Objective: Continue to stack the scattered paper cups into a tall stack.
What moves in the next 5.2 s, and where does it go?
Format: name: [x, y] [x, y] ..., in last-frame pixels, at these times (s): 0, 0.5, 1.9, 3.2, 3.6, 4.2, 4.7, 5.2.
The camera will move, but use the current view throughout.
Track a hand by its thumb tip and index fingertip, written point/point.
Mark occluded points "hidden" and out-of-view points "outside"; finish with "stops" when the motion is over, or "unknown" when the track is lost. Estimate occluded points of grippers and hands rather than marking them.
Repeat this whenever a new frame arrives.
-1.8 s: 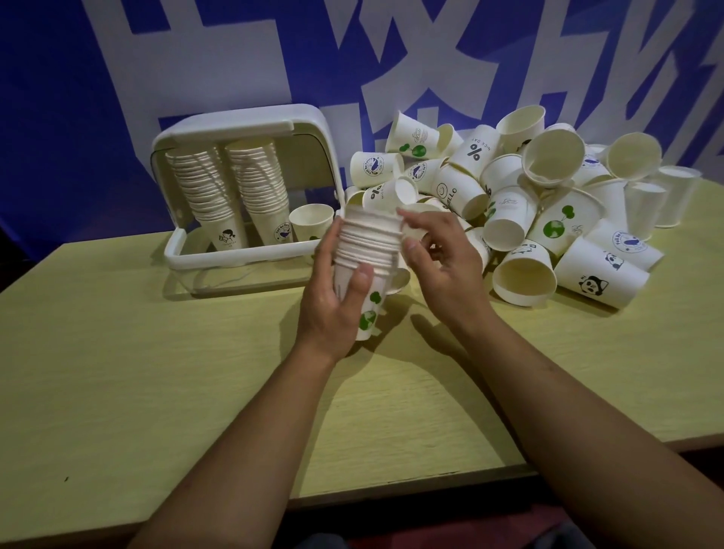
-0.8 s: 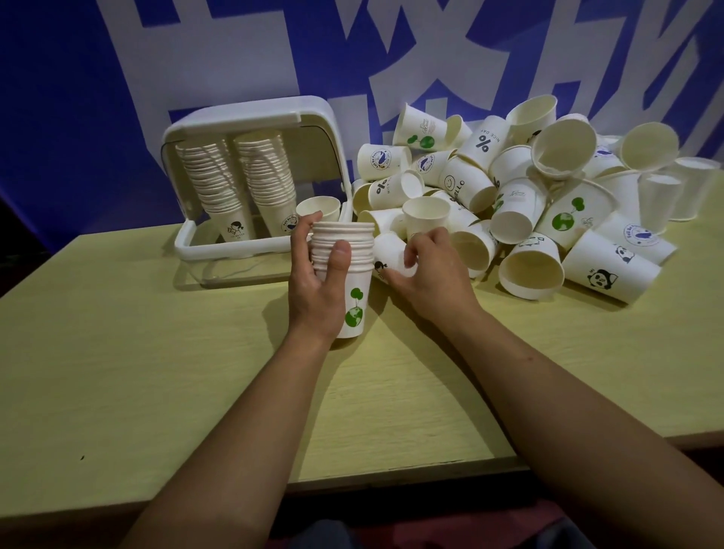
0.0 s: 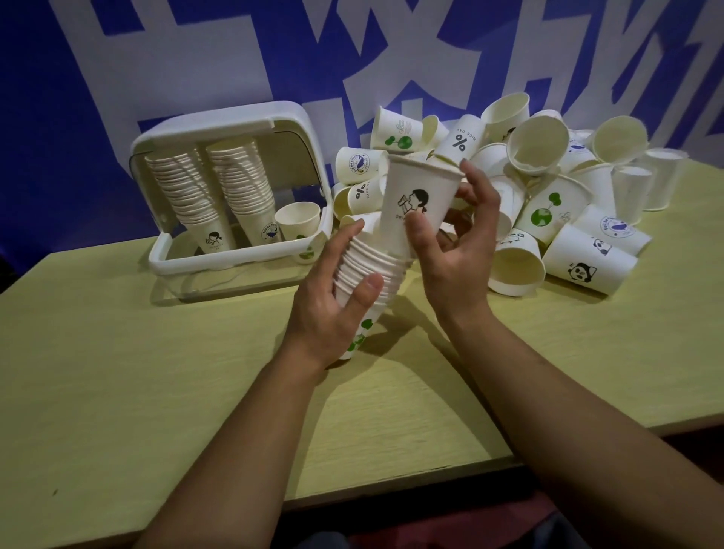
tall stack of paper cups with green globe print: [362, 294] [348, 290] [543, 290] [551, 291] [528, 287] [563, 296] [574, 307] [506, 293]
paper cup with cartoon girl print: [414, 206] [350, 241] hidden hidden hidden hidden hidden hidden
paper cup with panda print: [589, 261] [589, 261] [600, 251] hidden hidden hidden hidden hidden
paper cup with blue whale logo: [617, 231] [617, 231] [617, 231] [617, 231] [602, 237] [648, 265] [651, 204] [535, 191]
left hand: [376, 273]/[359, 222] [352, 258]/[326, 214] [557, 254]/[535, 205] [570, 258]/[549, 201] [546, 249]/[506, 200] [584, 275]/[566, 199] [600, 293]/[580, 206] [526, 265]/[493, 187]
right hand: [416, 209]/[466, 167] [381, 238]/[371, 228] [591, 250]/[604, 217] [649, 233]/[632, 210] [605, 256]/[623, 232] [648, 262]/[661, 206] [650, 228]/[692, 120] [543, 219]/[577, 142]

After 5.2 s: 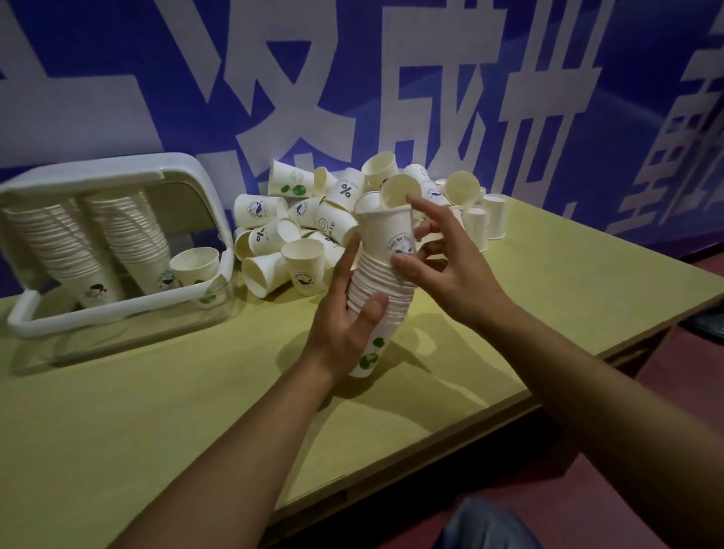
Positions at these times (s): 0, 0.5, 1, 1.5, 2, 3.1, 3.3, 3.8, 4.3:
tall stack of paper cups with green globe print: [377, 314] [337, 303] [338, 303] [340, 304] [346, 306] [340, 305] [340, 304] [346, 307] [350, 302]
paper cup with blue whale logo: [399, 190] [399, 190] [400, 196] [369, 208] [356, 252] hidden hidden hidden hidden
paper cup with green globe print: [417, 245] [417, 245] [417, 245] [417, 245] [417, 245] [412, 243] [413, 239] [380, 203] [356, 246]
left hand: [387, 289]/[357, 230] [338, 277]/[309, 236] [340, 278]/[310, 237] [346, 279]/[312, 234] [354, 290]/[323, 238] [343, 284]/[313, 238] [344, 285]/[313, 238] [354, 288]/[324, 239] [354, 287]/[323, 239]
right hand: [394, 253]/[409, 196] [393, 218]/[403, 170] [390, 216]/[407, 168] [370, 197]/[376, 160] [361, 258]/[354, 233] [407, 239]/[435, 229] [404, 234]/[437, 217] [375, 205]/[409, 160] [422, 256]/[414, 240]

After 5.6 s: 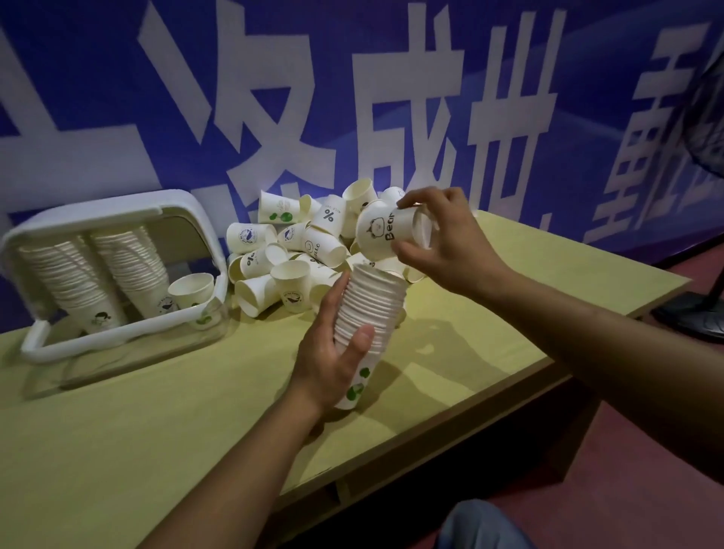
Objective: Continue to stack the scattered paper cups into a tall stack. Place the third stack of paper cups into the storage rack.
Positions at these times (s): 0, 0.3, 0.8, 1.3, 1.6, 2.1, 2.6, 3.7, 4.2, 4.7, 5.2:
tall stack of paper cups with green globe print: [364, 336] [335, 345] [230, 350] [160, 319] [148, 242] [188, 275] [183, 280] stops
paper cup with Bear print: [393, 230] [326, 246] [213, 286] hidden hidden hidden hidden hidden hidden hidden hidden
paper cup with blue whale logo: [293, 285] [293, 285] [293, 285] [293, 285] [293, 285] [293, 285] [293, 285] [272, 284] [262, 303] [264, 307] [277, 309]
paper cup with blue whale logo: hidden hidden [328, 291] [328, 291] [328, 291] [328, 291] [328, 291] [311, 298] [305, 263] [296, 290] [295, 297]
left hand: [370, 324]/[349, 268] [342, 324]/[309, 269] [245, 328]/[174, 275] [174, 296]/[105, 263] [165, 229]/[80, 201] [205, 273]/[151, 236] [197, 279]/[140, 246] [286, 283]/[248, 260] [280, 307]/[244, 269] [288, 308]/[265, 265] [298, 310]/[285, 268]
right hand: [392, 244]/[403, 200] [345, 232]/[354, 235] [235, 285]/[227, 245] [232, 329]/[224, 311] [241, 332]/[228, 331] [242, 330]/[229, 331] [255, 299]/[247, 289] [298, 299]/[316, 268] [306, 269]/[321, 247] [306, 270]/[290, 258] [305, 267]/[287, 257]

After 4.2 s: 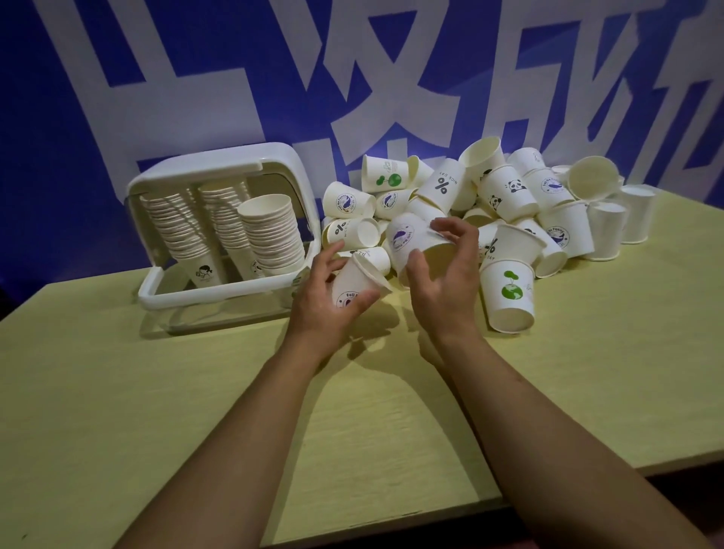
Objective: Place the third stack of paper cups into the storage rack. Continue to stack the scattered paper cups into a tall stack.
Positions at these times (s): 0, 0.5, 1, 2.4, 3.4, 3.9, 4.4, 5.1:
tall stack of paper cups with green globe print: [276, 243] [276, 243] [276, 243] [279, 243] [278, 218] stops
paper cup with blue whale logo: [358, 284] [361, 293] [375, 295] hidden hidden hidden hidden hidden
paper cup with blue whale logo: [417, 246] [401, 278] [399, 286] hidden hidden hidden hidden hidden
paper cup with green globe print: [508, 295] [508, 295] [508, 295] [508, 295] [508, 295] [508, 295] [495, 287] [416, 298]
left hand: [377, 290]/[341, 240] [387, 296]/[366, 240] [398, 300]/[388, 246] [292, 233]/[236, 195] [292, 208]/[251, 206] [357, 242]/[324, 234] [453, 311]/[450, 291] [425, 283]/[401, 252]
right hand: [415, 251]/[437, 224] [414, 252]/[395, 234] [412, 247]/[391, 231] [359, 292]/[347, 296] [356, 295]/[344, 299] [415, 273]/[399, 269] [493, 308]/[511, 291] [481, 305]/[485, 285]

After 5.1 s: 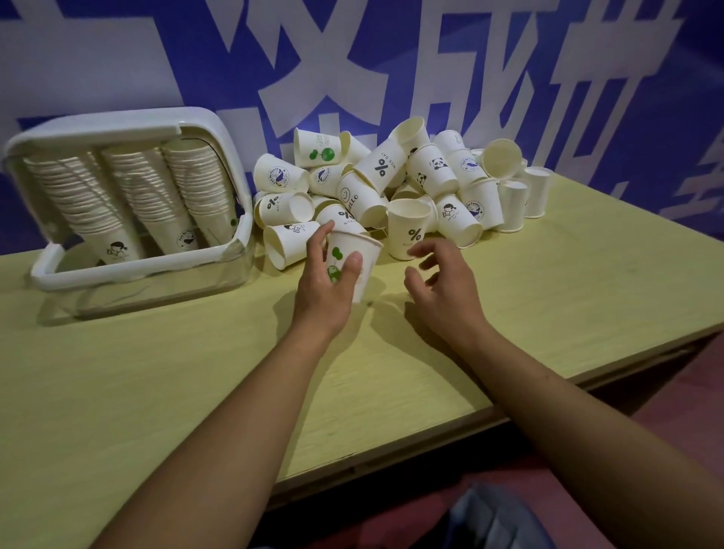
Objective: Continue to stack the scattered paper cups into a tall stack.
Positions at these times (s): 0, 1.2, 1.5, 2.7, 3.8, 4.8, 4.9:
paper cup with green globe print: [350, 266] [376, 267] [420, 231] [493, 228] [480, 218] stops
paper cup with percent print: [407, 228] [401, 215] [453, 188] hidden hidden hidden hidden
white paper cup: [511, 206] [511, 206] [511, 206] [541, 192] [486, 185] hidden hidden
paper cup with blue whale logo: [500, 158] [500, 158] [500, 158] [500, 158] [500, 158] [509, 169] [520, 160]
left hand: [357, 249]/[333, 221] [382, 259]/[360, 208] [433, 202]/[398, 165] [501, 201]/[482, 189] [480, 194]/[458, 170] [483, 195]/[466, 178] [484, 196]/[467, 177]
right hand: [408, 269]/[410, 250] [387, 226]/[401, 195] [441, 199]/[444, 173] [525, 175]/[559, 149] [511, 180]/[497, 175] [498, 187]/[510, 143] [507, 179]/[527, 134]

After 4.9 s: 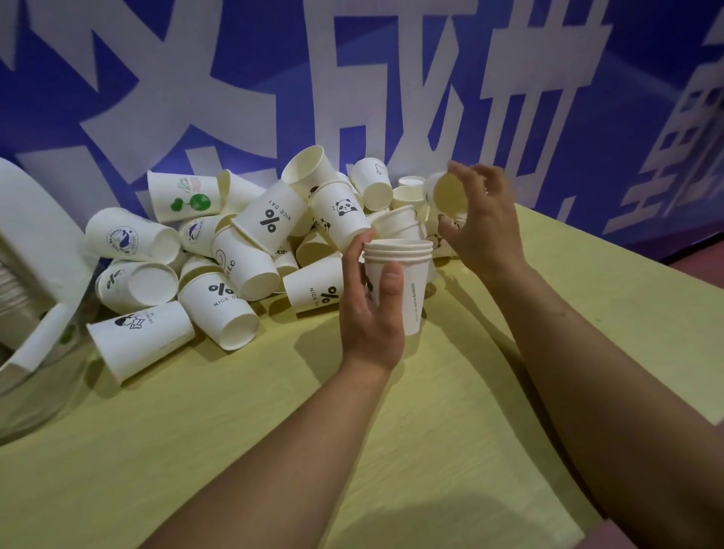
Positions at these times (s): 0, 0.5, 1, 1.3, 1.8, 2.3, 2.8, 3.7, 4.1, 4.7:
paper cup with green globe print: [398, 294] [411, 298] [411, 297] [401, 294] [406, 297] [419, 299] [409, 299] [396, 292] [396, 292] [424, 308]
paper cup with blue whale logo: [449, 195] [424, 208] [416, 235] hidden hidden hidden hidden hidden hidden hidden
paper cup with panda print: [474, 221] [474, 221] [474, 221] [474, 221] [484, 229] [430, 182] [405, 208] [394, 232] [395, 233] [433, 251]
paper cup with Bear print: [444, 238] [444, 238] [444, 238] [444, 238] [444, 238] hidden hidden [439, 243] [442, 241] [455, 183]
left hand: [393, 262]/[373, 231] [421, 263]/[376, 214] [425, 265]/[389, 218] [405, 263]/[372, 230] [412, 267]/[381, 230] [431, 271]/[396, 222] [417, 265]/[379, 214] [398, 257]/[367, 216] [400, 259]/[365, 218] [429, 273]/[408, 222]
right hand: [436, 219]/[453, 163] [454, 190]/[446, 151] [415, 233]/[385, 222] [459, 206]/[460, 186] [473, 220]/[481, 218] [452, 194]/[494, 155] [423, 230]/[428, 158] [434, 256]/[445, 220] [431, 258]/[451, 218] [444, 207]/[508, 136]

